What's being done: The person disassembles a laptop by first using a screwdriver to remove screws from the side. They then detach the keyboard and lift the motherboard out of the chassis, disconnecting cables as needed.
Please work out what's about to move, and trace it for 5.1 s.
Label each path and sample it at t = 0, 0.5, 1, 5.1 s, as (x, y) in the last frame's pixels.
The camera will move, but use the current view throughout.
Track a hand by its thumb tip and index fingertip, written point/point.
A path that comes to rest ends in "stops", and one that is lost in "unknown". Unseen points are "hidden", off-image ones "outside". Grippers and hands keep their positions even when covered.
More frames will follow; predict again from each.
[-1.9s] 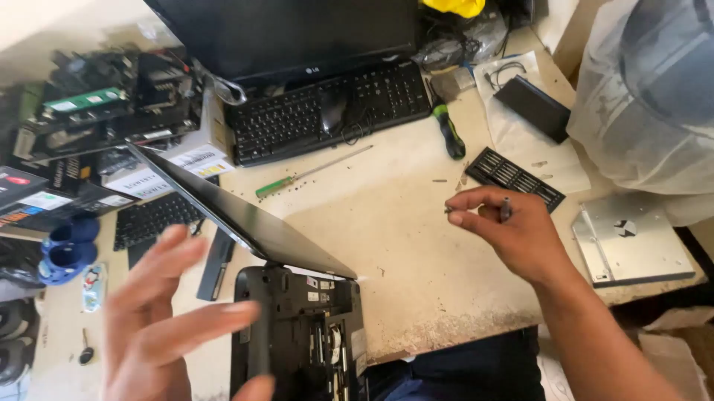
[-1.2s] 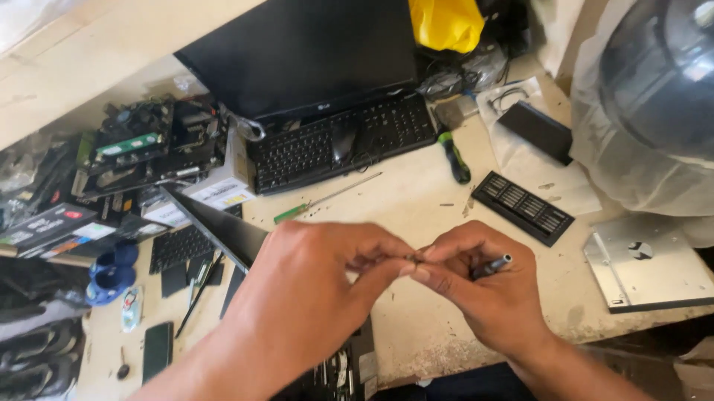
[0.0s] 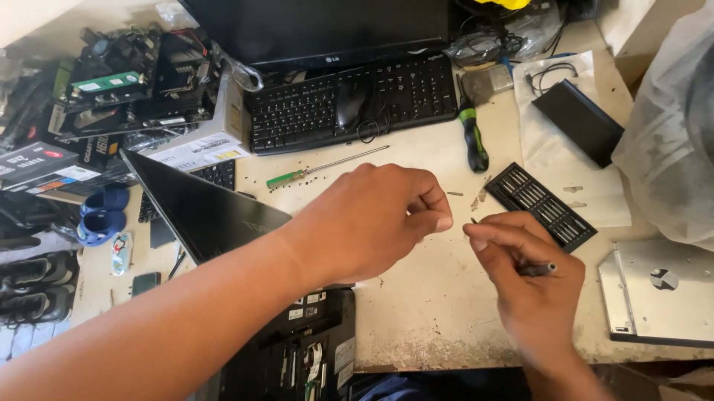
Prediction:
silver precision screwdriver: (538, 268) (519, 269) hidden hidden
left hand: (446, 217)/(438, 229) (452, 215)/(449, 235) outside/(271, 275) unknown
right hand: (477, 239)/(469, 229) (457, 210)/(465, 206) (495, 218)/(480, 207) unknown

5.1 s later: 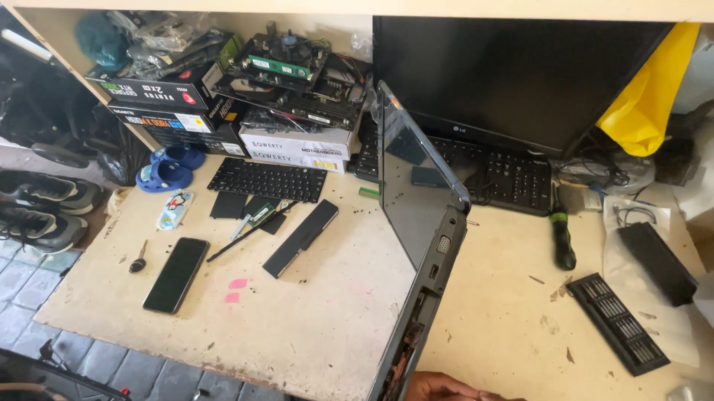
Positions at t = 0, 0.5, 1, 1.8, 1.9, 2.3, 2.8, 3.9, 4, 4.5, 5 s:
silver precision screwdriver: hidden hidden (486, 311) (518, 326) (506, 322) (529, 333) (527, 335) (536, 328) stops

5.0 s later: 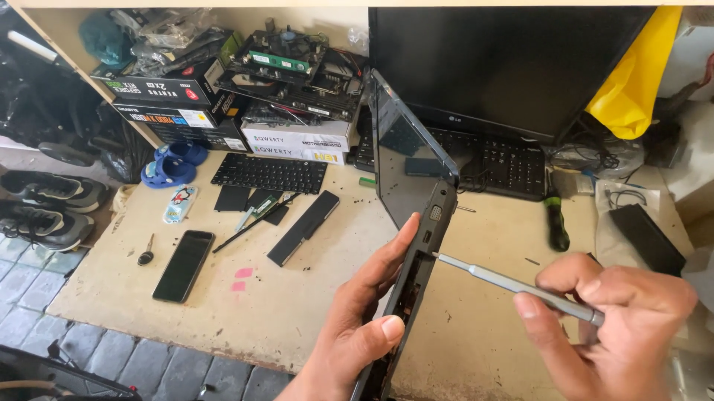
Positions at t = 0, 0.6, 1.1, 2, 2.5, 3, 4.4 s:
black laptop: (431, 214) (431, 215) (433, 214) (447, 220) (452, 214) (456, 211) (450, 292)
silver precision screwdriver: (521, 287) (522, 287) (523, 290) (593, 303) (519, 235) (503, 221) hidden
left hand: (398, 317)/(420, 219) (395, 316)/(421, 218) (398, 319)/(418, 225) (411, 319)/(422, 226) (415, 312)/(417, 222) (431, 319)/(431, 222) (375, 327)/(354, 292)
right hand: (532, 300)/(597, 292) (534, 301)/(588, 286) (533, 303)/(603, 293) (603, 315)/(636, 314) (523, 241)/(528, 232) (497, 213)/(499, 194) (535, 274)/(543, 257)

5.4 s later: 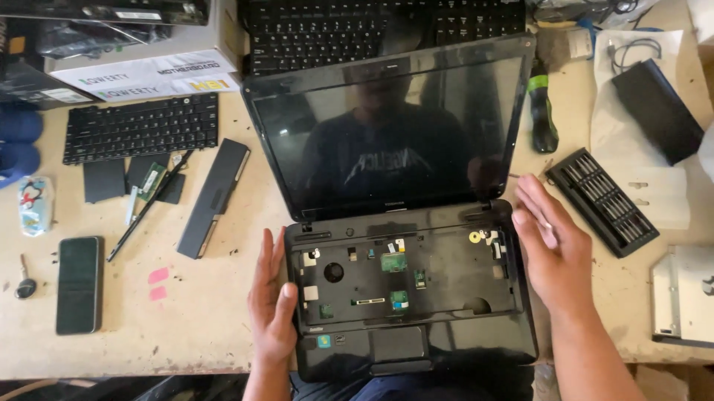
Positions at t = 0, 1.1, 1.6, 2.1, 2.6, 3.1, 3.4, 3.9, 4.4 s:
left hand: (288, 284)/(267, 233) (289, 286)/(265, 244) (288, 283)/(271, 243) (279, 284)/(268, 240) (271, 288)/(268, 242) (270, 290)/(266, 242) (269, 291)/(263, 242) (260, 298)/(257, 243) (287, 286)/(266, 242)
right hand: (514, 218)/(528, 179) (530, 252)/(525, 222) (533, 274)/(518, 248) (534, 279)/(515, 242) (532, 283)/(516, 242) (538, 282)/(524, 250) (538, 283)/(525, 250) (536, 289)/(527, 246) (535, 273)/(524, 237)

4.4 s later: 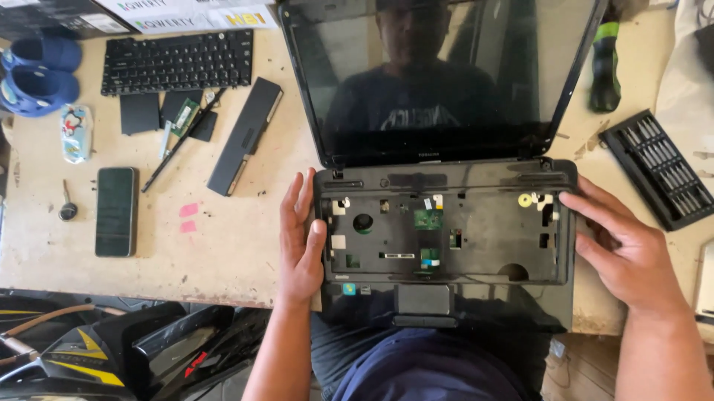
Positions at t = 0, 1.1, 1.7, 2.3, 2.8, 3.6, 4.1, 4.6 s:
left hand: (319, 222)/(300, 177) (337, 212)/(314, 173) stops
right hand: (576, 237)/(569, 198) (475, 234)/(445, 230) (467, 213)/(462, 227) (454, 214)/(475, 223) (446, 223)/(463, 227) (445, 222)/(463, 229) (437, 223)/(454, 230) (461, 214)/(447, 224)

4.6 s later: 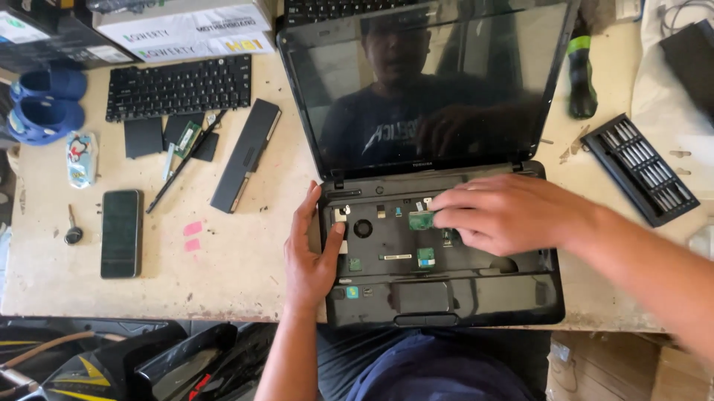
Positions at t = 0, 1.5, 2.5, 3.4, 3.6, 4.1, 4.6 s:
black laptop: (426, 175) (433, 171) (425, 170) (429, 170) (428, 172) (432, 170) (435, 207)
black laptop palmrest cover with touchpad: (440, 250) (451, 260) (453, 261) (461, 259) (462, 252) (472, 213) (476, 156)
left hand: (341, 224)/(319, 187) (291, 239)/(281, 197) (298, 251)/(296, 202) (307, 242)/(302, 203) (311, 245)/(303, 203) (330, 258)/(318, 199) (323, 245)/(312, 204)
right hand: (458, 218)/(445, 228) (585, 260)/(576, 228) (577, 255)/(572, 223) (573, 265)/(574, 225) (577, 254)/(577, 220) (595, 184)/(591, 163) (600, 137)/(594, 115)

